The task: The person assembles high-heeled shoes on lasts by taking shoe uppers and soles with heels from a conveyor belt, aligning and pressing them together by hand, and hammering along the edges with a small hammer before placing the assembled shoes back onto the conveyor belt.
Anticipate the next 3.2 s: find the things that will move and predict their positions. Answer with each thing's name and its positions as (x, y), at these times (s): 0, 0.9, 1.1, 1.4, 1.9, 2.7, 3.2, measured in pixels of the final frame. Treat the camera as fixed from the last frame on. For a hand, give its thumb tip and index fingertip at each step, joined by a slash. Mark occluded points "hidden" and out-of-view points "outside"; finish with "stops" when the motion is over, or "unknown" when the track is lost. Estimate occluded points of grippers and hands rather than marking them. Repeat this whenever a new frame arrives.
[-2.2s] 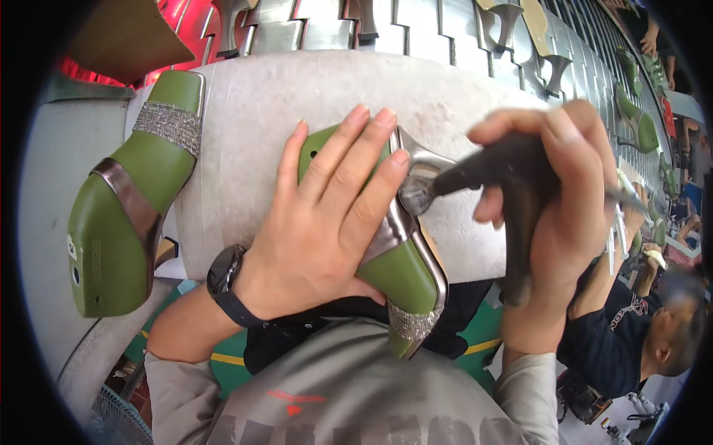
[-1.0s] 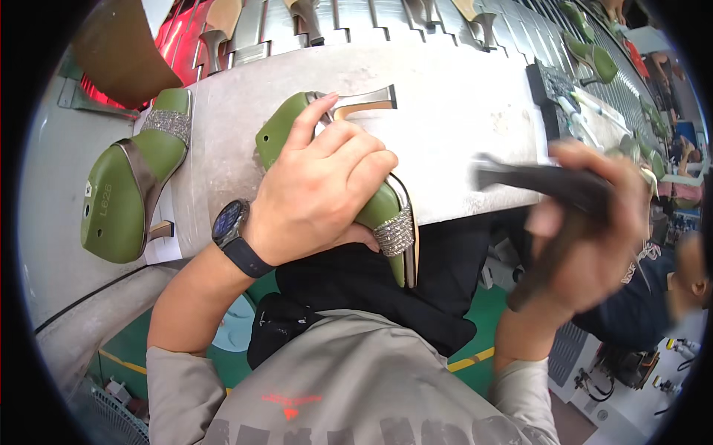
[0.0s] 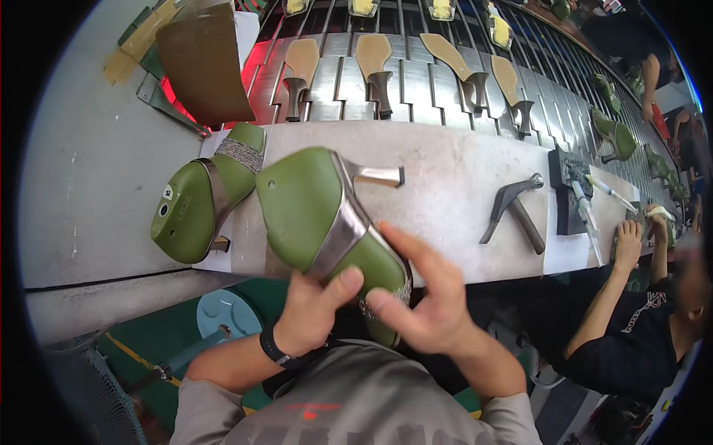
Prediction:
small dark hammer: (513, 206) (513, 206) (513, 206) (513, 206) (505, 205) (489, 334) (499, 320)
high-heeled shoe on green last: (334, 234) (349, 84) stops
high-heeled shoe on green last: (206, 195) (206, 195) (201, 189) (239, 196) (336, 213) (429, 264) (438, 269)
left hand: (354, 263)/(359, 233) (274, 107)/(245, 68) (178, 198)/(159, 175) (200, 210)/(218, 192) (351, 259)/(343, 169) (421, 298)/(433, 221) (412, 303)/(433, 225)
right hand: (380, 288)/(393, 226) (502, 198)/(511, 186) (502, 192)/(509, 181) (502, 194)/(510, 183) (515, 207)/(517, 185) (459, 336)/(482, 296) (471, 326)/(481, 288)

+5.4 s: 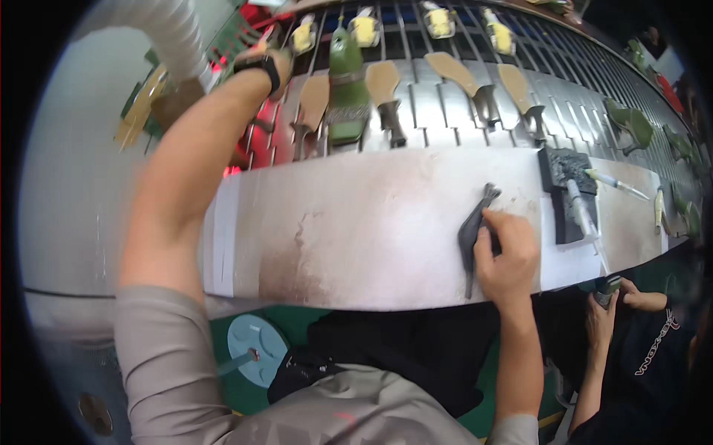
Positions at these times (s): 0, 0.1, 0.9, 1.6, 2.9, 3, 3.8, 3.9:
high-heeled shoe on green last: hidden (246, 87) (265, 104) stops
yellow-handled scissors: hidden hidden hidden (375, 17) (253, 312) (259, 337) (374, 383) (378, 384)
shoe upper on green last: (500, 33) (500, 33) (500, 33) (500, 33) (312, 172) (298, 204) (308, 229) (308, 229)
tan sole with metallic heel: (520, 97) (520, 97) (511, 78) (528, 30) (375, 198) (363, 230) (361, 216) (361, 216)
left hand: (279, 90)/(276, 65) (276, 110)/(276, 90) (375, 233)/(378, 218) (342, 18)/(319, 23) (227, 315)/(247, 313) (238, 343)/(256, 340) (373, 368)/(367, 374) (375, 369)/(369, 375)
right hand: (489, 229)/(490, 212) (486, 237)/(489, 219) (519, 112)/(524, 103) (526, 37)/(541, 42) (341, 161)/(375, 153) (318, 200)/(360, 198) (409, 386)/(408, 364) (408, 383)/(407, 362)

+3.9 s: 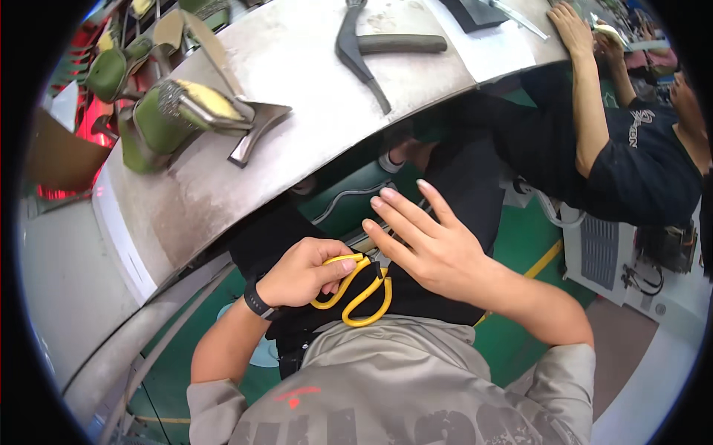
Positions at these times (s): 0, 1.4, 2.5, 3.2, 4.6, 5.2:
shoe upper on green last: (173, 119) (173, 119) (173, 119) (171, 116) (122, 201) (59, 249)
tan sole with metallic heel: (234, 87) (234, 87) (234, 87) (234, 87) (231, 63) (324, 145)
left hand: (353, 256)/(352, 268) (337, 193)/(331, 197) (355, 196)/(347, 194) (148, 136)/(129, 106) (145, 252)/(126, 246) unknown
right hand: (398, 248)/(380, 222) (373, 171)/(371, 156) unknown

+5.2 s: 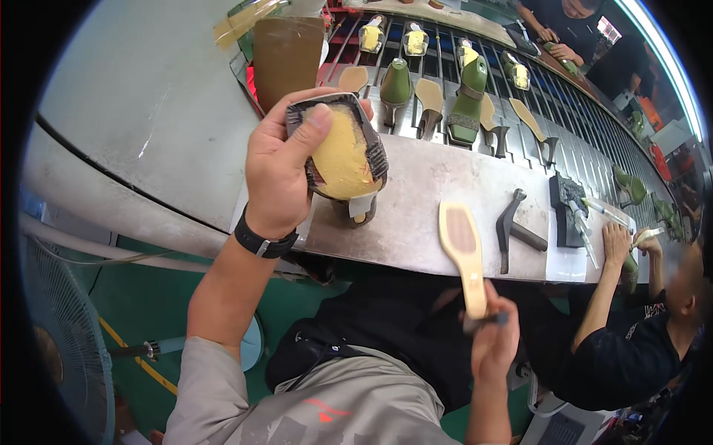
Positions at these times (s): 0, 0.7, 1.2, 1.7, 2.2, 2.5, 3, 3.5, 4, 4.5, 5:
shoe upper on green last: (340, 150) (435, 215) (426, 228) (420, 228) (412, 226) (428, 224) (439, 199) (388, 254) (361, 254) (394, 211) (402, 205)
tan sole with metallic heel: (468, 261) (434, 289) (428, 269) (425, 258) (447, 245) (467, 226) (461, 218) (380, 285) (332, 270) (357, 249) (378, 247)
left hand: (325, 107)/(344, 89) (444, 203)/(462, 177) (428, 295)/(460, 199) (428, 294)/(458, 199) (397, 125)/(470, 159) (435, 127)/(479, 136) (438, 202)/(465, 135) (350, 238)/(370, 224) (337, 229)/(312, 196) (333, 239)/(337, 214) (358, 235)/(374, 215)
right hand: (504, 306)/(490, 286) (434, 297)/(411, 289) (443, 291)/(409, 294) (443, 288)/(408, 289) (469, 250)/(424, 259) (494, 223)/(451, 224) (490, 229)/(453, 227) (383, 312)/(377, 319) (342, 306)/(348, 303) (378, 264)/(397, 258) (409, 252)/(420, 244)

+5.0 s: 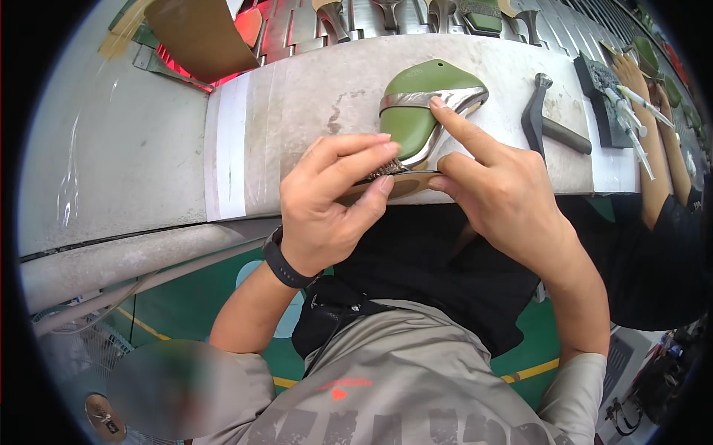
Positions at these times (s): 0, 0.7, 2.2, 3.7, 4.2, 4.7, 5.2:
shoe upper on green last: (421, 117) (424, 108) (386, 115) (410, 140) (429, 152) (403, 171) (370, 128)
tan sole with metallic heel: (407, 184) (428, 170) (398, 154) (439, 121) (469, 126) (439, 173) (395, 165)
left hand: (377, 174)/(390, 145) (402, 173)/(399, 142) (392, 167)/(384, 159) (408, 49)/(400, 29) (427, 59)/(419, 38) (439, 116)/(435, 74) (327, 45)/(423, 94)
right hand: (446, 179)/(459, 168) (441, 168)/(464, 163) (450, 142)/(437, 102) (447, 150)/(448, 116) (432, 178)/(449, 129) (433, 168)/(448, 69) (418, 170)/(405, 130)

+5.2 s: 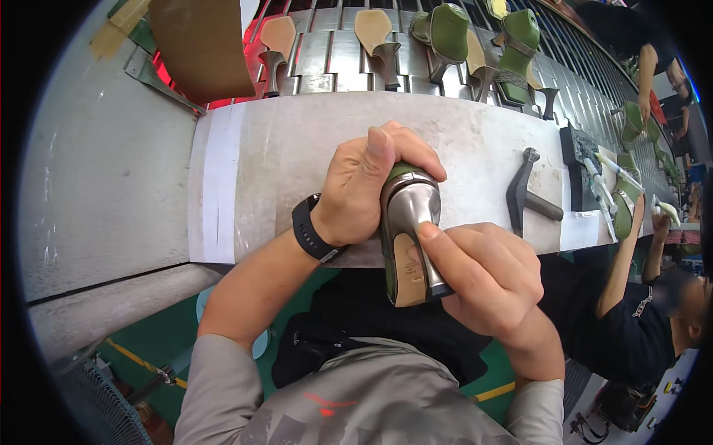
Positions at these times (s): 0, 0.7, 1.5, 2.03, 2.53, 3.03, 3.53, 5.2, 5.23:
shoe upper on green last: (392, 211) (397, 231) (428, 242) (426, 245) (428, 246) (437, 245) (434, 244) (439, 193) (441, 194)
tan sole with metallic heel: (412, 250) (425, 238) (457, 236) (456, 242) (460, 234) (465, 238) (466, 232) (444, 230) (445, 229)
left hand: (370, 124)/(436, 176) (440, 125)/(445, 140) (479, 127)/(475, 144) (481, 127)/(479, 149) (486, 122)/(458, 150) (499, 127)/(476, 144) (496, 129)/(473, 141) (420, 267)/(426, 215) (419, 268)/(427, 211)
right hand: (427, 251)/(429, 225) (437, 195)/(441, 165) (468, 189)/(481, 181) (448, 198)/(456, 219) (449, 218)/(469, 217) (452, 183)/(465, 197) (443, 263)/(462, 196) (452, 221)/(485, 170) (455, 221)/(495, 170)

